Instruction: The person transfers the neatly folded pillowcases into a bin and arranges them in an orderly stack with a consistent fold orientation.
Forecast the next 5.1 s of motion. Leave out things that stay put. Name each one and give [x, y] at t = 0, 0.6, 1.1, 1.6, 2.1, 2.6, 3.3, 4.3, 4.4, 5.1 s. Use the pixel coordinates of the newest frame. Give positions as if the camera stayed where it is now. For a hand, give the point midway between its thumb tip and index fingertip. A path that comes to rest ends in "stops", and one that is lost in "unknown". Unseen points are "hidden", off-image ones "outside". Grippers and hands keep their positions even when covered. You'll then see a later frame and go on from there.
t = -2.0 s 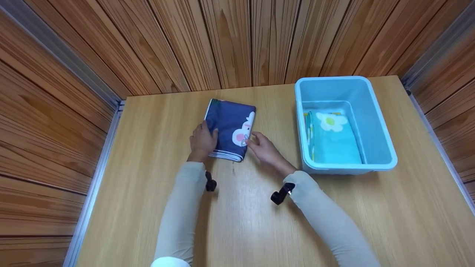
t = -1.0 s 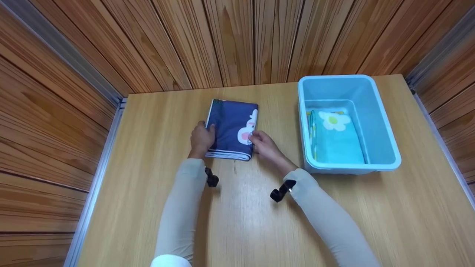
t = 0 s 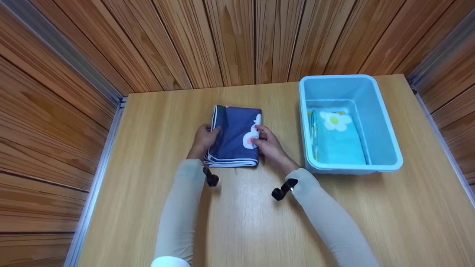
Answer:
left hand: [219, 128] [221, 125] [219, 123] [229, 126] [230, 130] [229, 130] stops

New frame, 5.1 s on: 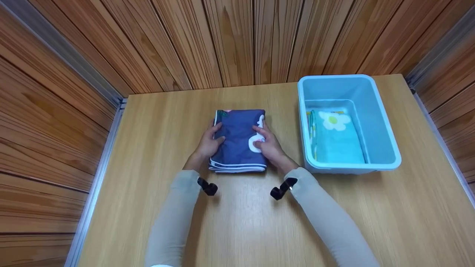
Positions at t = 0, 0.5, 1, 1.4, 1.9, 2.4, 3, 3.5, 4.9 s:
folded navy pillowcase with rabbit print: [238, 140] [239, 139] [238, 139] [237, 139] [236, 138] [235, 137] [237, 135] [238, 133] [240, 129]
left hand: [226, 129] [226, 129] [225, 128] [224, 127] [223, 126] [222, 124] [222, 122] [222, 121] [224, 117]
right hand: [257, 135] [258, 133] [256, 132] [256, 133] [256, 131] [255, 130] [256, 128] [258, 126] [263, 122]

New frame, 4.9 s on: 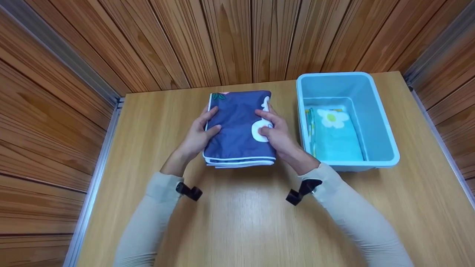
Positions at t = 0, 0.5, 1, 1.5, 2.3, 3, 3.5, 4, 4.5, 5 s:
folded navy pillowcase with rabbit print: [239, 128] [244, 126] [250, 125] [257, 124] [270, 123] [284, 119] [294, 118] [302, 116] [312, 114] [321, 111]
left hand: [222, 115] [227, 113] [232, 112] [238, 111] [250, 109] [262, 106] [272, 104] unknown
right hand: [261, 120] [267, 120] [273, 118] [280, 118] [292, 115] [307, 111] [317, 108] [325, 106] [333, 104] [344, 101]

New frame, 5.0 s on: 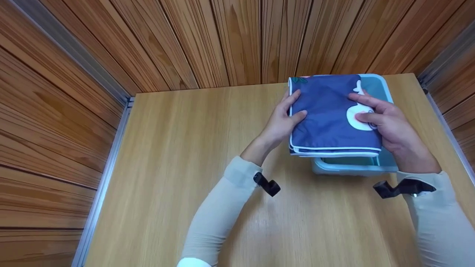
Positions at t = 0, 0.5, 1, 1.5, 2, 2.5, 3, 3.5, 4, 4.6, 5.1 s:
folded navy pillowcase with rabbit print: [331, 114] [343, 113] [354, 112] [362, 113] [365, 117] [363, 119] [356, 126] [348, 133] stops
left hand: [306, 100] [317, 98] [327, 98] [335, 99] [337, 104] [336, 107] [335, 105] [329, 103] [319, 100] [289, 89] [263, 79]
right hand: [355, 104] [369, 101] [380, 101] [389, 101] [391, 104] [387, 106] [388, 106] [384, 108] [382, 104] [366, 93] [343, 83]

